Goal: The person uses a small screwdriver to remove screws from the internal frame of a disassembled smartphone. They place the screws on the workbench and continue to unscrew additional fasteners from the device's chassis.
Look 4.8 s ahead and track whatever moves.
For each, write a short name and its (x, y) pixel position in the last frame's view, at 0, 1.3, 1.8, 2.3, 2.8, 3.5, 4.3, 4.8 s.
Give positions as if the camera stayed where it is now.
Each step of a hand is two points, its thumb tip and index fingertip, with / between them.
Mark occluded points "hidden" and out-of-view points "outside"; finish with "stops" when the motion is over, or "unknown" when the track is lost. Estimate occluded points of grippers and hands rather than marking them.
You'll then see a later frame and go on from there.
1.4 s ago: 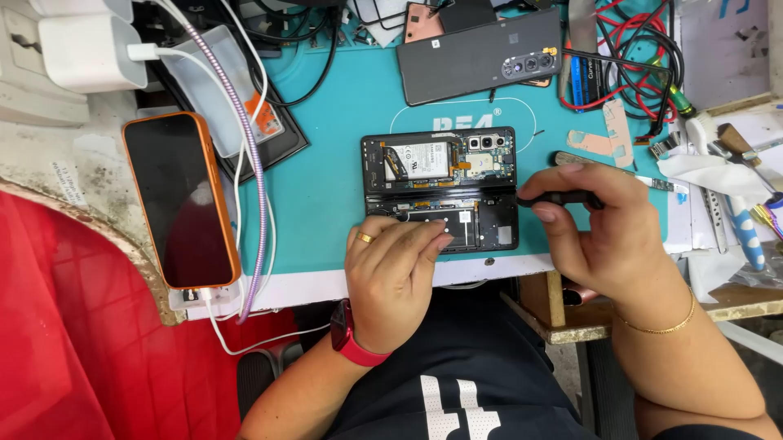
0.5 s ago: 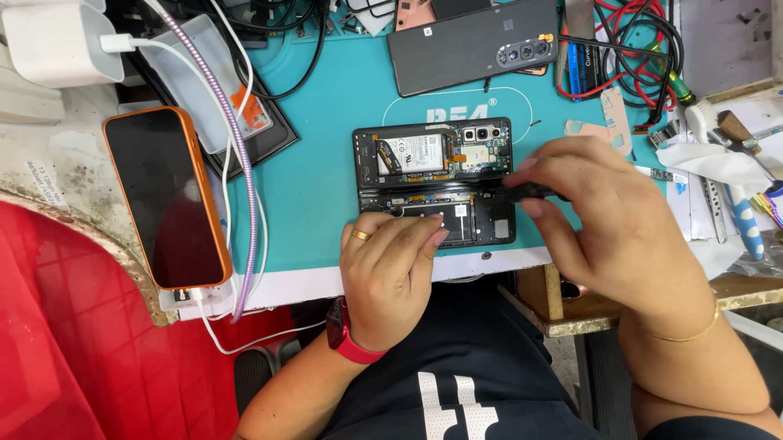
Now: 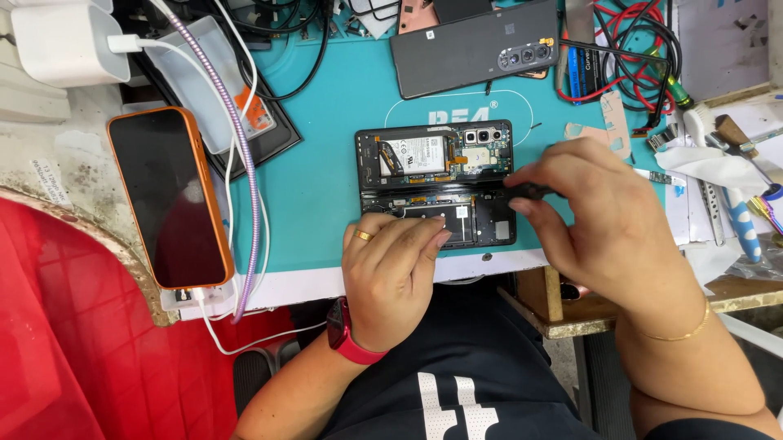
left hand: (444, 230)/(440, 223) (441, 232)/(440, 227) (440, 230)/(439, 225) (442, 230)/(441, 225) (442, 229)/(442, 224) (493, 224)/(489, 235) (496, 210)/(497, 221) (478, 206)/(473, 204)
right hand: (521, 195)/(516, 180) (517, 188)/(563, 207) (517, 189)/(561, 205) (516, 190)/(560, 204) (515, 191)/(545, 204) (518, 194)/(549, 203) (517, 192)/(532, 197) (508, 188)/(557, 200)

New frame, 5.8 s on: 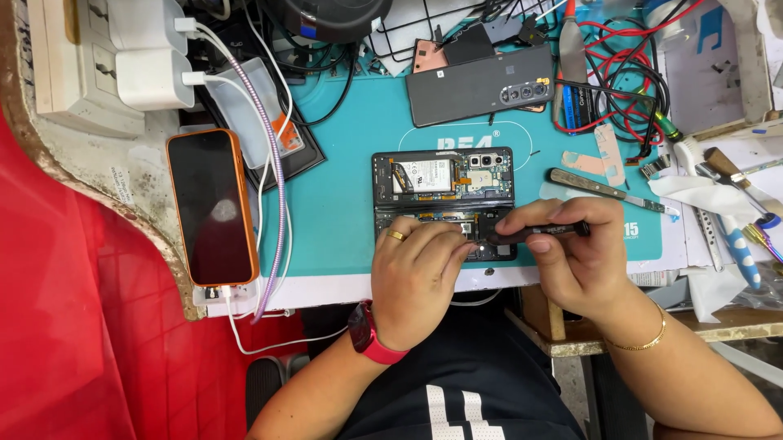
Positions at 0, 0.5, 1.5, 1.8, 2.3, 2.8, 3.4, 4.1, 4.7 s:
small black screwdriver: (544, 231) (545, 232) (572, 217) (565, 216) (554, 212) (553, 214) (571, 213) (544, 234) (579, 243)
left hand: (472, 241)/(464, 242) (469, 241)/(463, 243) (468, 236)/(462, 236) (463, 235)/(460, 235) (465, 235)/(461, 233) (471, 241)/(462, 241) (470, 241)/(461, 244) (474, 242)/(461, 248) (483, 263)/(495, 253)
right hand: (540, 236)/(557, 222) (541, 239)/(556, 224) (567, 222)/(590, 198) (557, 220)/(576, 198) (573, 211)/(556, 180) (564, 217)/(549, 187) (545, 222)/(572, 193) (528, 249)/(567, 226) (567, 252)/(594, 215)

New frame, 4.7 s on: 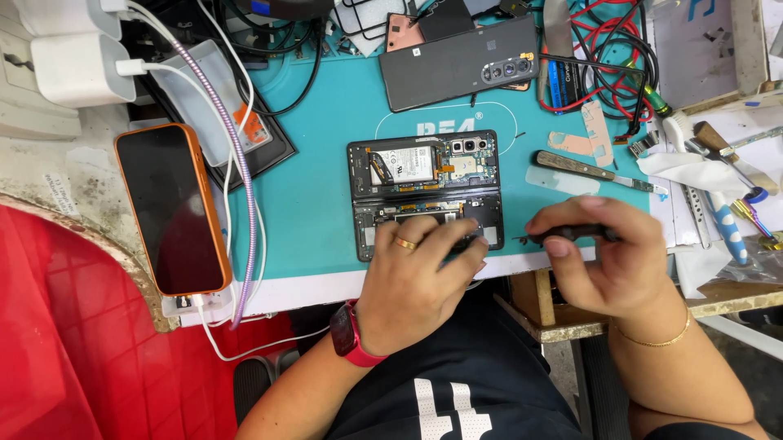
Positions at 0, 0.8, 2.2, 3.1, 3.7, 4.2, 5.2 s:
small black screwdriver: (570, 232) (531, 240) (539, 239) (524, 69) (427, 81) (355, 79) (556, 3)
dark grey phone back cover: (459, 64) (459, 64) (459, 64) (438, 74) (368, 65) (307, 60) (331, 71)
left hand: (469, 256)/(482, 246) (454, 242)/(465, 229) (473, 265)/(487, 248) (369, 279)/(370, 259) (368, 274)/(362, 256) stops
right hand: (558, 242)/(586, 204) (544, 262)/(536, 226) (531, 248)/(541, 221) (522, 100)/(513, 40) (413, 129)/(415, 59) (346, 123)/(347, 52) (535, 18)/outside

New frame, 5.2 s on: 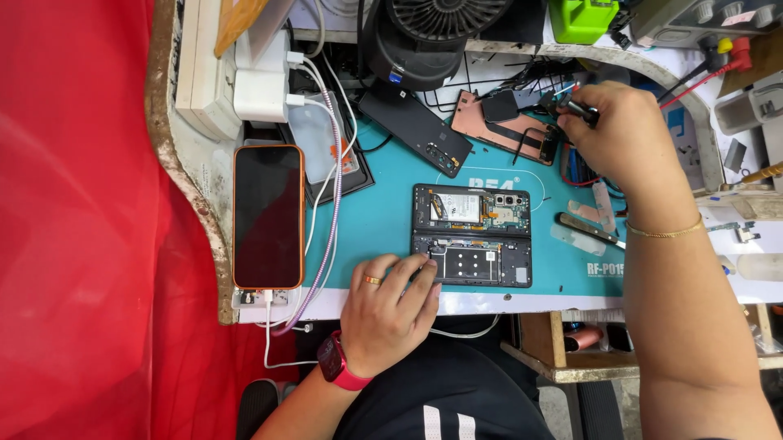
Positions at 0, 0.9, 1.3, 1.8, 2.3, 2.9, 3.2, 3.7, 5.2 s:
small black screwdriver: (581, 111) (606, 72) (534, 237) (510, 278) (499, 258) (498, 294) (487, 307) (494, 265) (483, 284)
thin black plastic bracket strip: hidden (570, 90) (472, 236) (467, 250) (464, 238) (458, 267) (458, 282) (463, 234) (458, 237)
left hand: (437, 283)/(433, 267) (436, 283)/(433, 267) (441, 253)/(455, 235) (446, 253)/(448, 245) (389, 255)/(405, 232) (432, 251)/(445, 268) (450, 278)/(443, 298) (392, 246)/(408, 226) (430, 266)/(452, 241)
right hand: (566, 119)/(571, 104) (593, 75)/(599, 88) (504, 246)/(506, 242) (490, 263)/(484, 258) (501, 252)/(483, 243) (481, 290)/(475, 273) (485, 291)/(469, 283) (504, 250)/(483, 242) (489, 268)/(478, 266)

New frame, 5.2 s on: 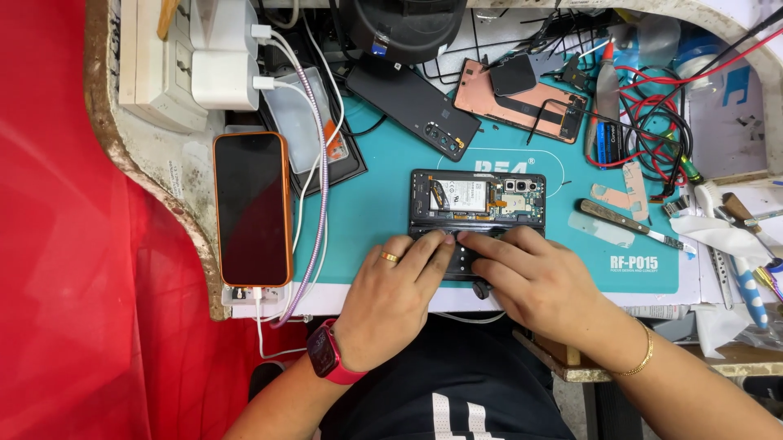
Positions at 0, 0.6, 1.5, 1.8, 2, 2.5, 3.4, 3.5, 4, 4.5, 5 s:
small black screwdriver: (482, 286) (463, 289) (524, 296) (513, 292) (514, 292) (623, 231) (352, 147) (350, 150) (341, 154) (389, 144) (603, 158)
thin black plastic bracket strip: (455, 233) (449, 233) (474, 237) (474, 237) (474, 236) (470, 235) hidden hidden hidden hidden (479, 235)
left hand: (424, 265)/(449, 239) (422, 267)/(443, 236) (453, 283)/(465, 235) (457, 283)/(466, 236) (459, 283)/(480, 238) (473, 282)/(478, 240) (461, 280)/(466, 245) (460, 280)/(465, 245) (457, 281)/(465, 246) (463, 282)/(468, 245) (467, 279)/(474, 241)
right hand: (489, 270)/(478, 266) (488, 269)/(467, 261) (547, 266)/(530, 274) (534, 269)/(518, 271) (540, 270)/(517, 272) (634, 237)/(585, 195) (356, 156)/(338, 140) (354, 157)/(338, 141) (343, 160)/(320, 149) (389, 145)/(377, 129) (619, 156)/(633, 141)

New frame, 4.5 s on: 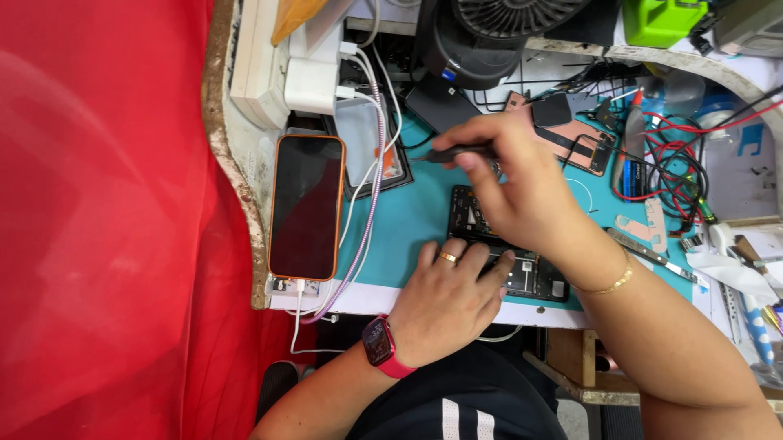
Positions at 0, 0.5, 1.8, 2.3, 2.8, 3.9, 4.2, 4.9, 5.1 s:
small black screwdriver: (462, 153) (643, 186) (623, 186) (635, 209) (600, 253) (582, 252) (580, 250) (552, 256) (613, 216)
left hand: (503, 289)/(510, 255) (507, 286)/(515, 253) (514, 172)/(534, 164) (541, 213)/(541, 198) (503, 275)/(527, 259) (488, 275)/(507, 249) stops
right hand: (464, 154)/(453, 139) (659, 185)/(671, 174) (637, 185)/(638, 181) (648, 212)/(653, 198) (596, 254)/(608, 230) (578, 259)/(575, 224) (591, 254)/(573, 225) (540, 260)/(548, 252) (599, 221)/(630, 212)

